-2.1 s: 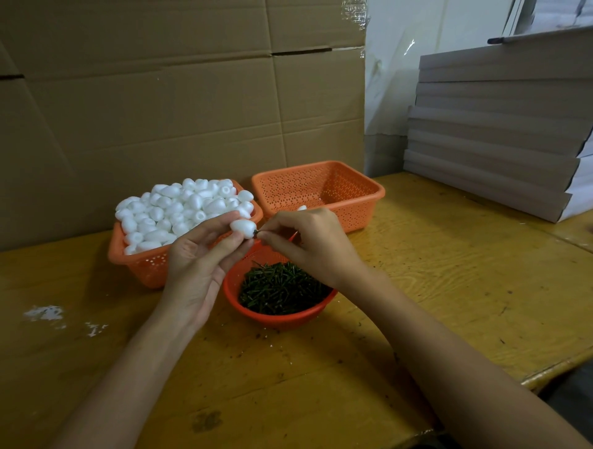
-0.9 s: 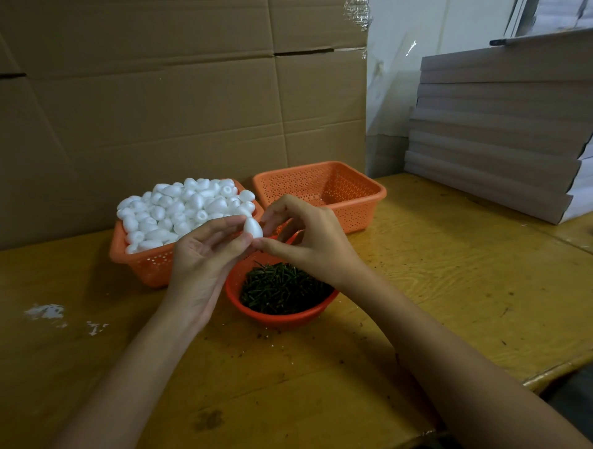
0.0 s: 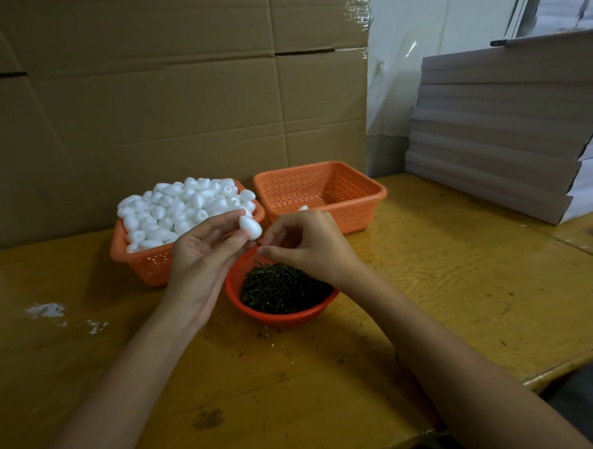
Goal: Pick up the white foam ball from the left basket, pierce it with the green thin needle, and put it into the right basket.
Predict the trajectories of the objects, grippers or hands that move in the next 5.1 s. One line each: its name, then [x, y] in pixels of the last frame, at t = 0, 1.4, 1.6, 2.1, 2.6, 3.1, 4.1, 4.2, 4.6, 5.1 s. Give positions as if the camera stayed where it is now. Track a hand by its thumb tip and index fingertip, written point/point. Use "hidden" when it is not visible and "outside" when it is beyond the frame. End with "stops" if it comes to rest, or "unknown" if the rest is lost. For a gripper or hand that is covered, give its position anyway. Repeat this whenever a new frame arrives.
white foam ball: [250, 228] [255, 228] [254, 225] [289, 189] [257, 228] [254, 227] [321, 198] [323, 197] [323, 198] hidden
thin green needle: [258, 242] hidden hidden [292, 202] [264, 241] [261, 239] [329, 200] [330, 199] [328, 200] hidden
left hand: [246, 235]/[245, 212] [250, 234]/[248, 211] [248, 232]/[247, 209] [241, 227]/[241, 208] [247, 230]/[251, 210] [245, 229]/[252, 210] [212, 219]/[222, 216] [210, 218]/[220, 216] [206, 217]/[217, 215] [202, 217]/[214, 216]
right hand: [262, 251]/[268, 246] [265, 246]/[275, 240] [265, 245]/[274, 233] [293, 210]/[302, 208] [266, 248]/[274, 240] [267, 246]/[274, 239] [333, 203]/[332, 199] [335, 203]/[332, 199] [333, 201]/[331, 198] [335, 200]/[332, 187]

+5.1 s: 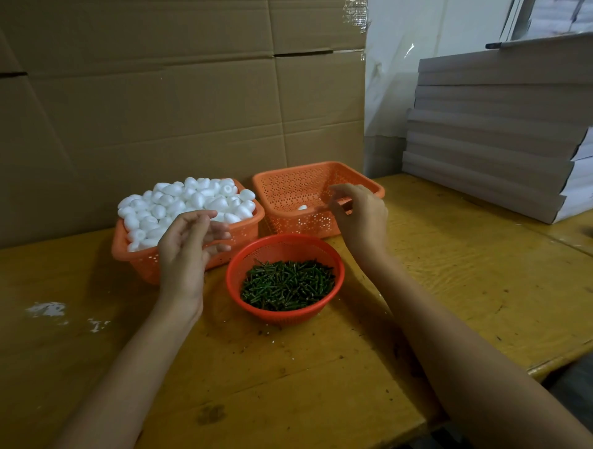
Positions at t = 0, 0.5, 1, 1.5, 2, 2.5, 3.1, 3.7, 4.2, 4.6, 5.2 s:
white foam ball: hidden hidden hidden hidden hidden [229, 235] [242, 238] [240, 235] [241, 236] [245, 236] [247, 237]
left hand: [203, 216]/[215, 215] [198, 241]/[182, 233] [203, 238]/[187, 247] [202, 240]/[189, 236] [189, 226]/[190, 221] [223, 238]/[229, 225] [244, 244]/[236, 210] [248, 245]/[240, 226] [244, 241]/[241, 223] [247, 240]/[244, 223] [250, 240]/[247, 224]
right hand: [334, 199]/[331, 187] [278, 220]/[277, 219] [273, 223]/[274, 222] [275, 221]/[275, 219] [265, 248]/[269, 248] [279, 283]/[270, 282] [275, 280]/[270, 277] [272, 261]/[268, 245] [278, 247]/[273, 228] [302, 251]/[272, 229] [290, 261]/[266, 247]

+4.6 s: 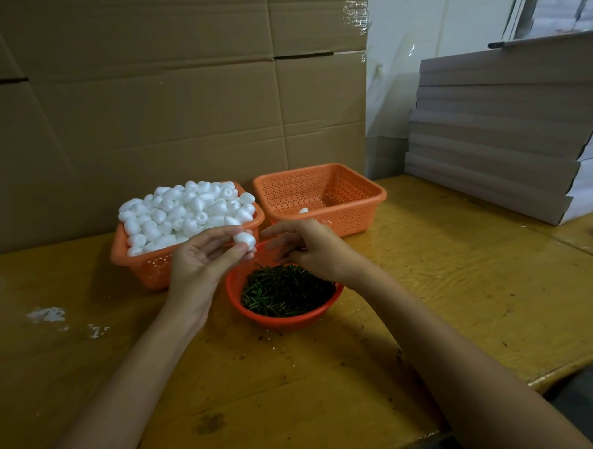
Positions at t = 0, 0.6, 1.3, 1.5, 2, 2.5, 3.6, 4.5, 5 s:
right hand: [303, 255]/[272, 233] [290, 265]/[266, 251] [298, 252]/[273, 238] [293, 253]/[271, 235] [297, 256]/[269, 245] stops

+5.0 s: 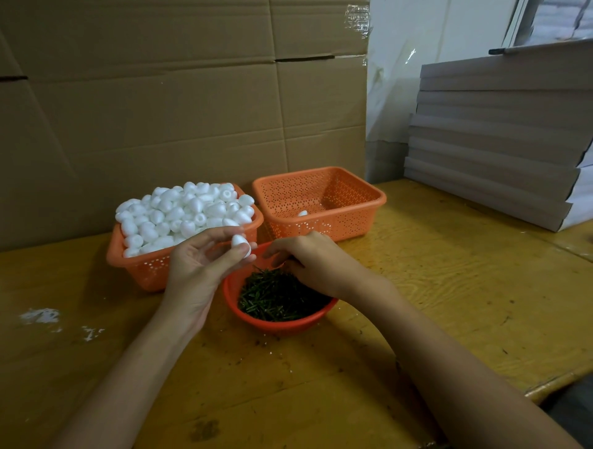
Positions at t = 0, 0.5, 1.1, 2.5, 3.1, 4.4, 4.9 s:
right hand: [299, 258]/[267, 251] [292, 259]/[267, 253] [296, 260]/[263, 256] [297, 261]/[261, 257] [291, 258]/[259, 255] [271, 238]/[279, 240] [269, 254]/[269, 253]

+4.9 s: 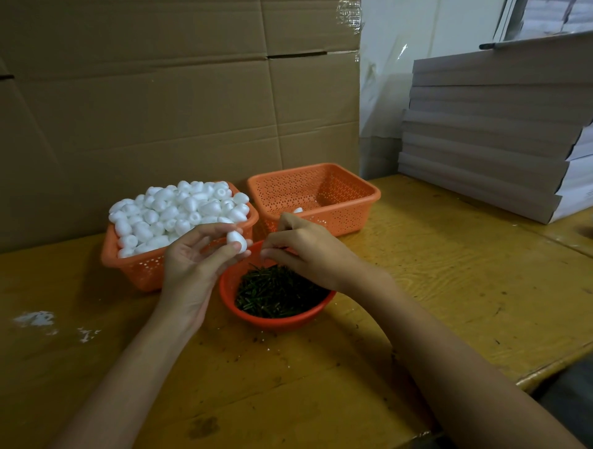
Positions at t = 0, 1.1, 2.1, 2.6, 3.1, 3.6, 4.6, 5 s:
left hand: [242, 244]/[237, 229] [246, 247]/[242, 229] [248, 246]/[242, 224] [246, 248]/[246, 223] [239, 239]/[243, 226] [253, 248]/[244, 224] [239, 235]/[240, 215] [245, 242]/[242, 221]
right hand: [265, 251]/[265, 251] [270, 266]/[272, 257] [269, 264]/[270, 257] [269, 266]/[271, 258] [267, 264]/[270, 254] [262, 253]/[269, 247] [271, 230]/[273, 216] [271, 224]/[270, 220]

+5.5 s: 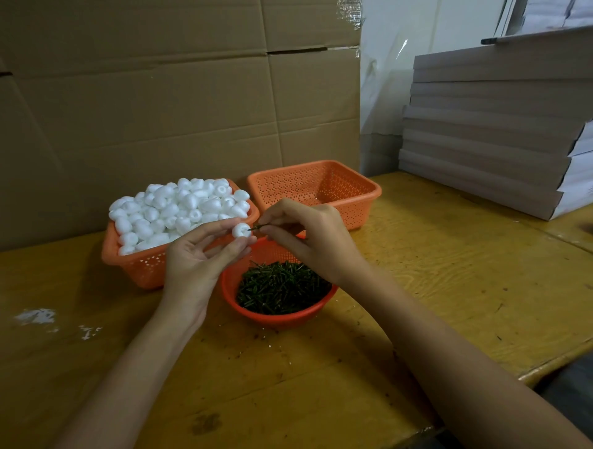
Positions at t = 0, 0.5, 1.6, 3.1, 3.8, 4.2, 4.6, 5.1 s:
white foam ball: [242, 231] [243, 232] [245, 236] [247, 235] [248, 230] [306, 186] [320, 197] [320, 197]
thin green needle: [254, 228] [254, 232] [255, 237] [257, 232] [260, 229] [316, 188] [329, 198] [328, 198]
left hand: [245, 238]/[239, 219] [248, 241]/[241, 219] [255, 247]/[246, 223] [249, 240]/[246, 221] [249, 236]/[236, 203] [233, 230]/[233, 220] [240, 234]/[242, 224] [238, 233]/[243, 223]
right hand: [269, 227]/[269, 219] [268, 229]/[268, 223] [264, 233]/[265, 231] [264, 228]/[263, 228] [268, 226]/[266, 225] [321, 188]/[322, 187] [334, 195]/[335, 195] [333, 195]/[334, 193]

